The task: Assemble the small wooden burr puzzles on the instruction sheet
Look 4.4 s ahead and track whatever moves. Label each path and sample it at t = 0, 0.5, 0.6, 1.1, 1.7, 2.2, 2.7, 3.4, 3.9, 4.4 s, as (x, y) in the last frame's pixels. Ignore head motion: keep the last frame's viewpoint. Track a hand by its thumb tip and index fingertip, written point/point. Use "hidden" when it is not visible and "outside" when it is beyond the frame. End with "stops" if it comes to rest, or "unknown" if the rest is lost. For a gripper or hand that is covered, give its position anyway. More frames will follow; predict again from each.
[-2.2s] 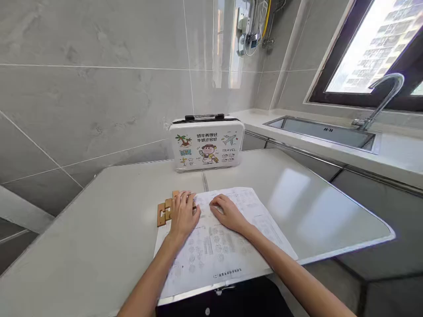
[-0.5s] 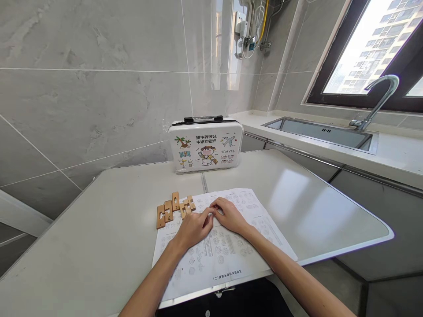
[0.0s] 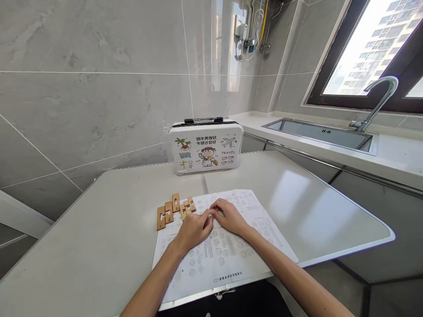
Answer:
dark flat-piece wooden burr puzzle: (169, 211) (169, 211) (169, 211) (172, 202) (169, 214) (167, 214) (198, 210) (224, 213) (226, 209) (224, 202)
left hand: (211, 219)/(215, 214) (206, 219)/(210, 218) (196, 210)/(199, 210) (177, 200)/(179, 195) (178, 220)/(174, 202) (176, 220)/(172, 203) (204, 221)/(200, 194) (228, 226)/(218, 193) (233, 237)/(222, 196) (226, 214)/(222, 213)
right hand: (214, 211)/(211, 213) (213, 209)/(211, 212) (214, 209)/(211, 212) (214, 209)/(210, 213) (214, 210)/(211, 213) (213, 211)/(211, 214) (210, 206)/(206, 213) (218, 194)/(215, 204) (224, 188)/(222, 198) (227, 187)/(223, 197)

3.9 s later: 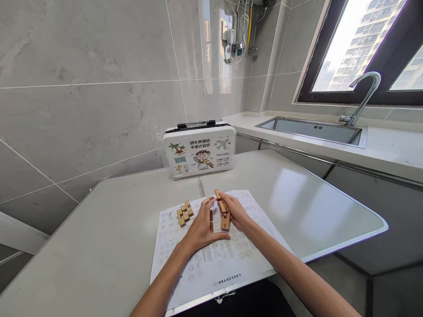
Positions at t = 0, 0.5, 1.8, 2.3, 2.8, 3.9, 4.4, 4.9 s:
dark flat-piece wooden burr puzzle: (222, 212) (220, 205) (199, 196) (201, 195) (202, 198) (208, 202) (209, 199) (224, 189)
left hand: (231, 239)/(218, 200) (223, 217)/(219, 216) (198, 201)/(198, 191) (201, 202)/(199, 190) unknown
right hand: (219, 191)/(218, 201) (222, 190)/(219, 200) (215, 198)/(213, 202) (213, 199)/(212, 204) (210, 205)/(206, 214) (210, 206)/(213, 214) (211, 202)/(211, 211) (221, 193)/(220, 198)

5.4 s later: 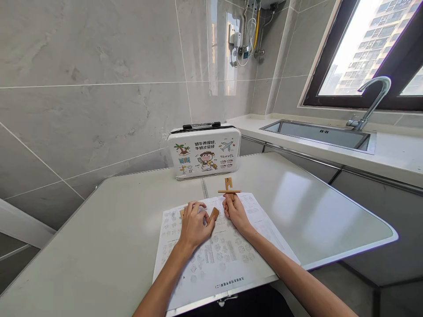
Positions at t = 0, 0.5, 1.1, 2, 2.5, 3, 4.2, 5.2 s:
dark flat-piece wooden burr puzzle: (229, 189) (217, 195) (214, 203) (211, 202) (211, 203) (211, 202) (207, 203) (206, 200)
left hand: (214, 216)/(208, 224) (202, 200)/(206, 205) (212, 208)/(216, 205) (208, 205)/(207, 202) (208, 205)/(203, 201) (209, 204)/(202, 200) (214, 207)/(208, 196) (209, 204)/(204, 195)
right hand: (226, 193)/(225, 199) (220, 202)/(219, 207) (218, 212)/(215, 210) (216, 211)/(216, 215) (217, 210)/(215, 213) (218, 209)/(216, 214) (212, 209)/(212, 217) (212, 207)/(212, 215)

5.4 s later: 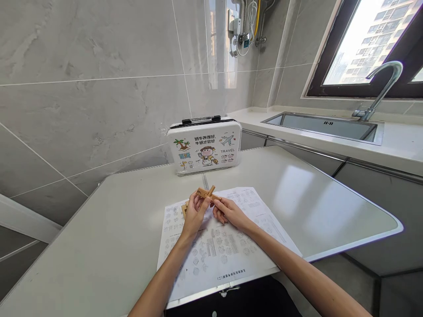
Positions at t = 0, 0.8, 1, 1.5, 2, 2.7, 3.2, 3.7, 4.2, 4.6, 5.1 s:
dark flat-piece wooden burr puzzle: (207, 194) (237, 184) (239, 183) (243, 183) stops
left hand: (208, 197)/(204, 190) (218, 204)/(214, 198) (221, 208)/(217, 201) (215, 208)/(212, 200) (215, 209)/(212, 201) (215, 210)/(216, 204) (215, 210)/(216, 205) (212, 208)/(214, 203) (197, 210)/(191, 194) (196, 213)/(191, 195) (195, 213)/(189, 194)
right hand: (214, 200)/(212, 208) (235, 184)/(234, 190) (238, 183)/(236, 189) (244, 185)/(243, 189) (242, 183)/(240, 190) (216, 200)/(218, 207) stops

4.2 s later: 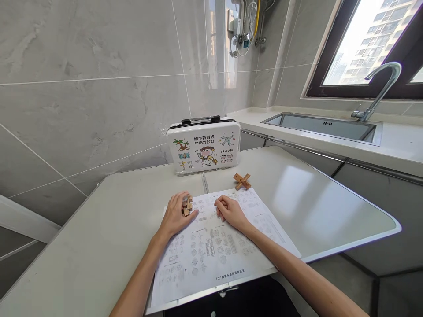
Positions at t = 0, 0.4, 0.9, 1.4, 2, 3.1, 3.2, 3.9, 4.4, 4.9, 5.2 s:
light notched-block wooden burr puzzle: (187, 206) (187, 206) (186, 207) (186, 206) (189, 207) (201, 214) (200, 212) (203, 207) (203, 208) (191, 200) (188, 199)
left hand: (196, 210)/(190, 194) (195, 213)/(190, 195) (194, 213)/(188, 195) (195, 213)/(188, 194) (198, 215)/(192, 195) (199, 223)/(197, 203) (199, 220)/(196, 200) (205, 216)/(200, 198) (208, 222)/(205, 201) (199, 206)/(192, 193) (197, 203)/(188, 192)
right hand: (217, 202)/(216, 208) (216, 202)/(216, 208) (216, 203)/(216, 208) (216, 203)/(216, 208) (216, 203)/(216, 208) (208, 225)/(207, 219) (209, 221)/(209, 216) (213, 205)/(209, 201) (211, 208)/(208, 205) (209, 214)/(207, 207) (205, 225)/(199, 215)

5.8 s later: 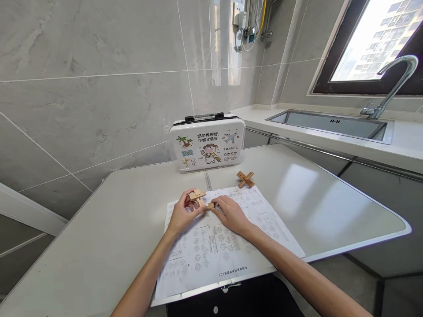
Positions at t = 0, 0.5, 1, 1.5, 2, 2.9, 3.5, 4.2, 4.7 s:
light notched-block wooden burr puzzle: (198, 198) (205, 203) (206, 207) (206, 203) (207, 206) (232, 187) stops
left hand: (205, 206)/(197, 191) (209, 213)/(204, 196) (212, 217)/(208, 199) (209, 216)/(207, 194) (210, 220)/(211, 195) (207, 208)/(210, 200) (208, 208)/(211, 201) (208, 209)/(211, 202) (206, 206)/(208, 203)
right hand: (213, 208)/(211, 206) (215, 205)/(210, 202) (214, 209)/(208, 206) (213, 206)/(213, 208) (213, 207)/(222, 218) (232, 186)/(235, 193) (237, 185)/(238, 191) (217, 198)/(222, 205) (214, 210)/(218, 215)

